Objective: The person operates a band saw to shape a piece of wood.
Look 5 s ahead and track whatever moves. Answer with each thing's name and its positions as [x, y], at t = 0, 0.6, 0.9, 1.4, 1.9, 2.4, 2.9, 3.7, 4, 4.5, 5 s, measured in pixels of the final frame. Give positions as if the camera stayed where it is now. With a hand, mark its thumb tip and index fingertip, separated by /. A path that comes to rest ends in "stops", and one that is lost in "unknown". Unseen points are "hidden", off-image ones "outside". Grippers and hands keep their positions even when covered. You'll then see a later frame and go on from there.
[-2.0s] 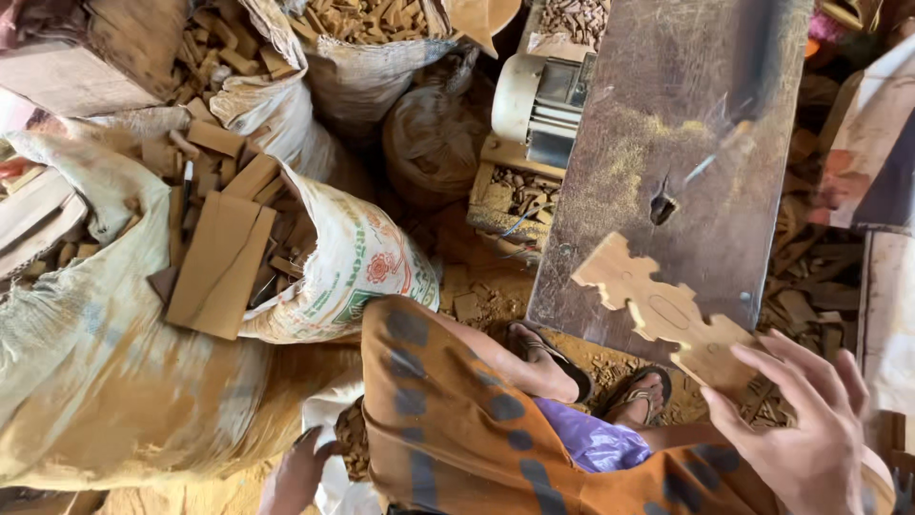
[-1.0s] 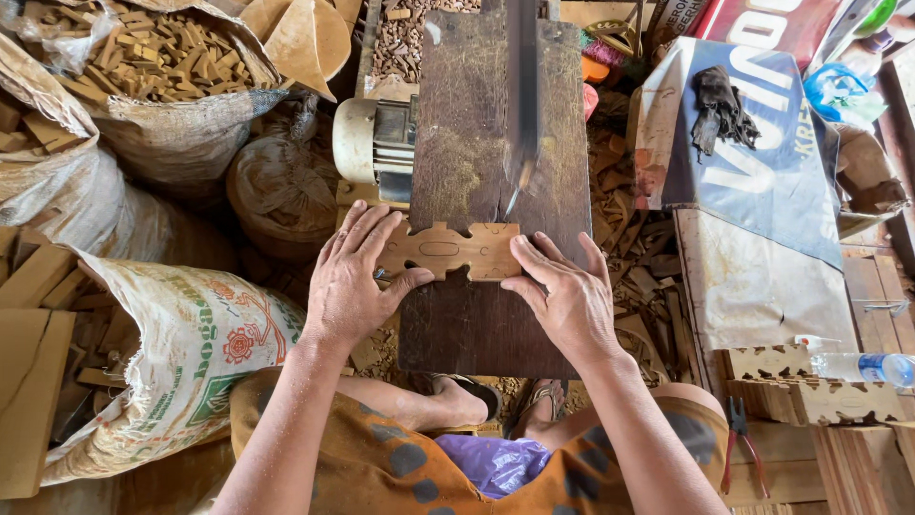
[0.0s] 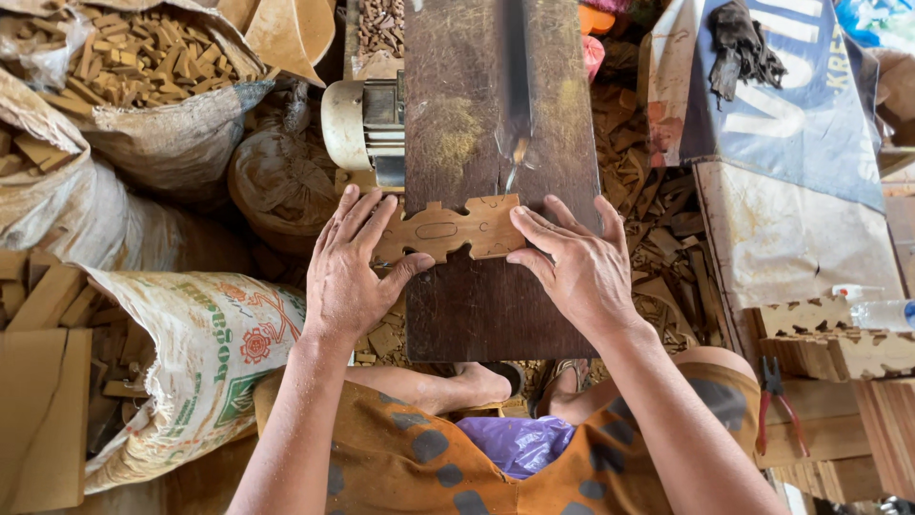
notched wooden board with pencil markings: [439, 232] [471, 261] [505, 272] [525, 269] [540, 262] [541, 257] [541, 254] [547, 241] [560, 231] [580, 217] [567, 183]
left hand: [436, 256]/[394, 199] [439, 349]/[414, 272] [454, 347]/[472, 322] [502, 350]/[508, 332] [535, 347]/[535, 325] [524, 341]/[535, 322] [530, 338]/[534, 318] [564, 330]/[553, 307] [548, 294]/[542, 288] [490, 187]/[494, 194] [495, 191]/[484, 202]
right hand: [514, 256]/[514, 211] [569, 244]/[521, 199] [572, 233]/[521, 189] [567, 225]/[519, 183] [567, 215]/[518, 177] [572, 215]/[518, 175] [570, 211]/[517, 171] [508, 265]/[513, 161] [506, 259]/[507, 159] [520, 248]/[512, 169] [542, 210]/[535, 145]

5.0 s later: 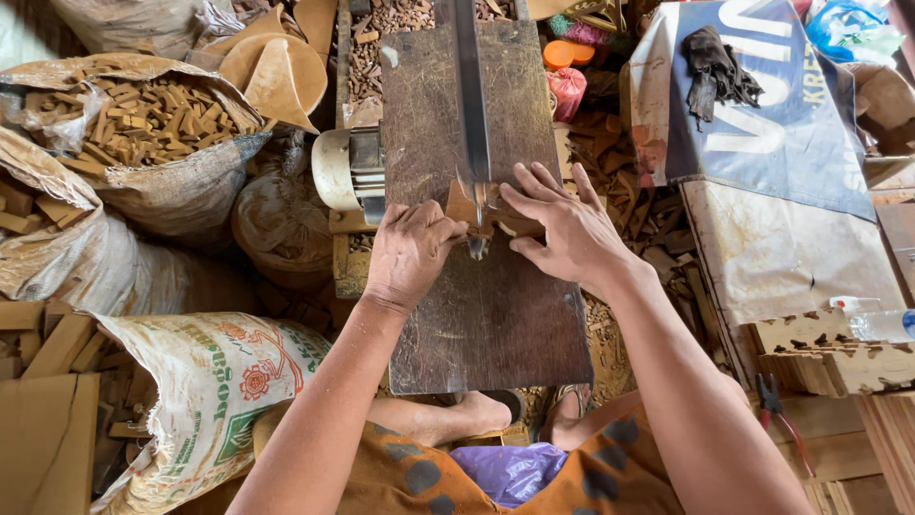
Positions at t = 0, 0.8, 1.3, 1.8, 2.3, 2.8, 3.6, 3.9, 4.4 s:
notched wooden board with pencil markings: [533, 217] [540, 197] [562, 281] [539, 279] [525, 259] [525, 256] [526, 251] [533, 235] [520, 215]
left hand: [466, 228]/[457, 238] [465, 229]/[456, 233] [222, 490]/[221, 487] [320, 399]/[320, 373] [480, 298]/[450, 231] [477, 295]/[452, 230] [486, 296]/[453, 230] [492, 291]/[454, 241] [506, 285]/[463, 247]
right hand: [512, 243]/[501, 184] [515, 228]/[524, 177] [558, 317]/[552, 264] [539, 308]/[515, 267] [514, 292]/[498, 248] [511, 291]/[498, 244] [513, 280]/[497, 234] [467, 289]/[499, 232] [476, 279]/[497, 215]

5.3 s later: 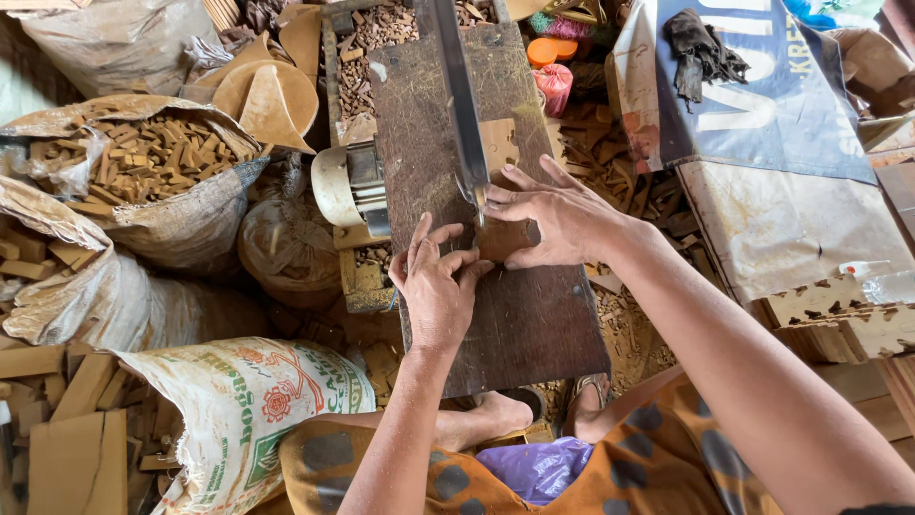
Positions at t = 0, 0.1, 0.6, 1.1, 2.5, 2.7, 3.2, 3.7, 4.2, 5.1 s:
notched wooden board with pencil markings: [502, 190] [504, 188] [506, 184] [502, 182] [445, 180] [437, 187] [435, 217] [429, 221] [471, 155] [427, 380]
left hand: [492, 261]/[480, 258] [493, 261]/[481, 258] [493, 254]/[480, 255] [490, 252]/[478, 249] [475, 206]/[430, 139] [478, 212]/[445, 143] [476, 223]/[450, 190] [469, 223]/[443, 191] [373, 217]/[359, 195] [455, 200]/[465, 209]
right hand: [498, 269]/[484, 207] [498, 267]/[480, 203] [498, 263]/[479, 201] [495, 257]/[477, 196] [481, 246]/[508, 187] [483, 245]/[496, 185] [479, 250]/[466, 183] [481, 249]/[462, 190] [519, 213]/[522, 149] [575, 400]/[563, 333]

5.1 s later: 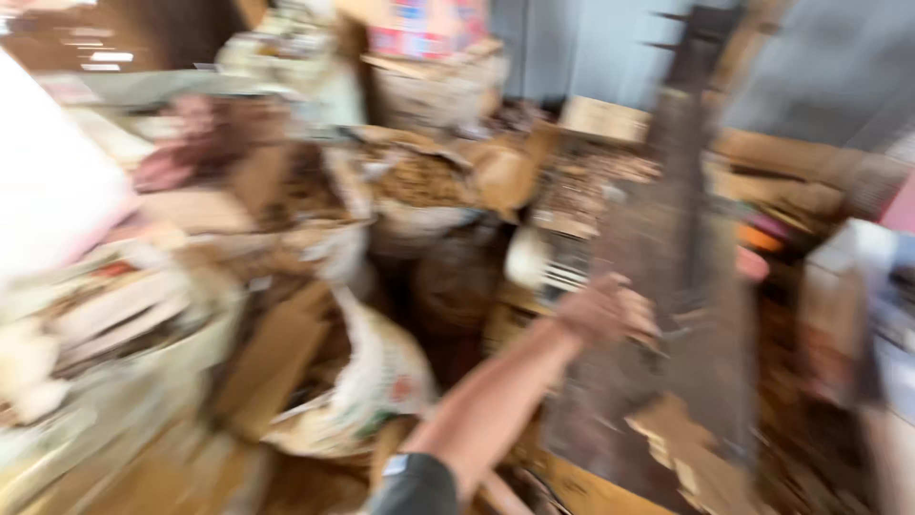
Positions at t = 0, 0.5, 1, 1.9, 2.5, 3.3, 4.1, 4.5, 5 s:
notched wooden board with pencil markings: [689, 455] [689, 455] [689, 455] [591, 338] [591, 334] [619, 380] [678, 398] [699, 391] [704, 376]
left hand: [629, 300]/[635, 310] [380, 457]/[384, 447] [368, 472]/[371, 460] [565, 348]/[556, 295] [569, 344]/[558, 295] [571, 421]/[572, 393] [697, 479]/[670, 449] [642, 355]/[632, 356] [642, 315]/[633, 322]

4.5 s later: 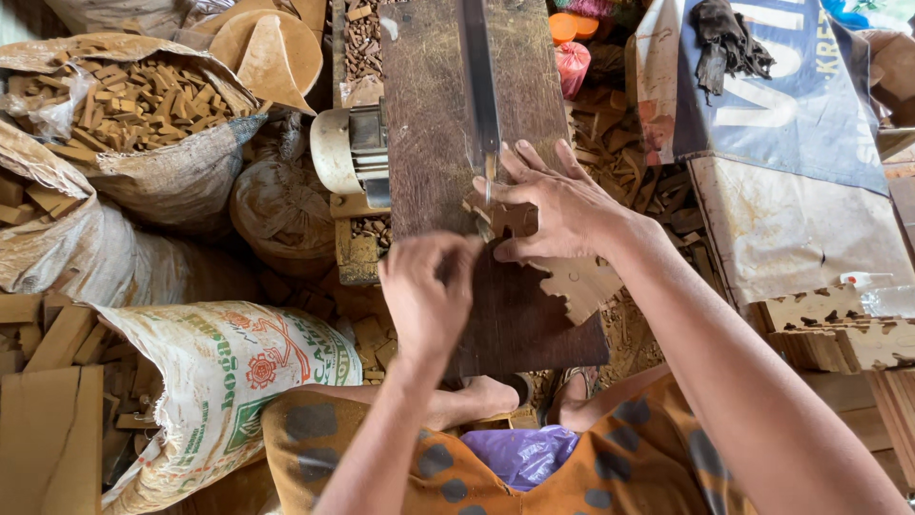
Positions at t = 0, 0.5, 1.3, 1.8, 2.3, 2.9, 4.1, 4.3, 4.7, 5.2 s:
notched wooden board with pencil markings: [550, 250] [554, 228] [537, 199] [552, 281] [526, 245] [526, 233] [514, 168] [508, 165] [498, 161] [493, 160]
left hand: [479, 243]/[471, 247] [468, 194]/[463, 205] [465, 201]/[465, 211] [382, 245]/[376, 236] [493, 283]/[461, 210] [495, 270]/[463, 204] [448, 224]/[443, 197] [446, 192]/[434, 164] [497, 189]/[453, 131] [488, 186]/[438, 123]
right hand: [477, 263]/[484, 189] [482, 261]/[480, 187] [513, 227]/[518, 180] [546, 297]/[538, 260] [518, 271]/[511, 226] [519, 257]/[513, 213] [483, 250]/[492, 178] [480, 254]/[494, 186] [490, 258]/[491, 183] [461, 232]/[520, 188]

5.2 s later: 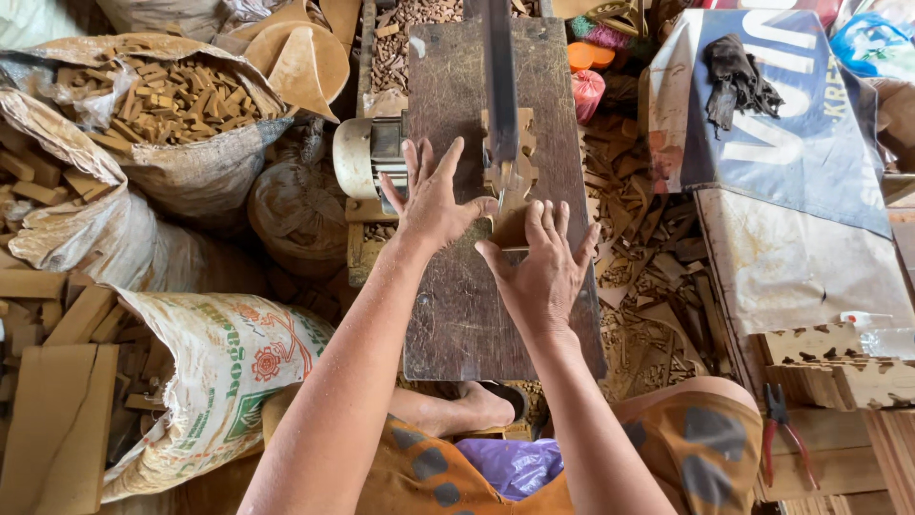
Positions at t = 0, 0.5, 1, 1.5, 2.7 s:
notched wooden board with pencil markings: [510, 176] [478, 176] [457, 187] [444, 189] [549, 461]
left hand: [501, 200]/[457, 138] [498, 206]/[456, 126] [495, 214]/[478, 159] [448, 225]/[456, 155] outside/[403, 466]
right hand: [472, 242]/[531, 205] [491, 246]/[516, 189] [491, 246]/[496, 179] [498, 235]/[517, 159] [663, 456]/[650, 434]

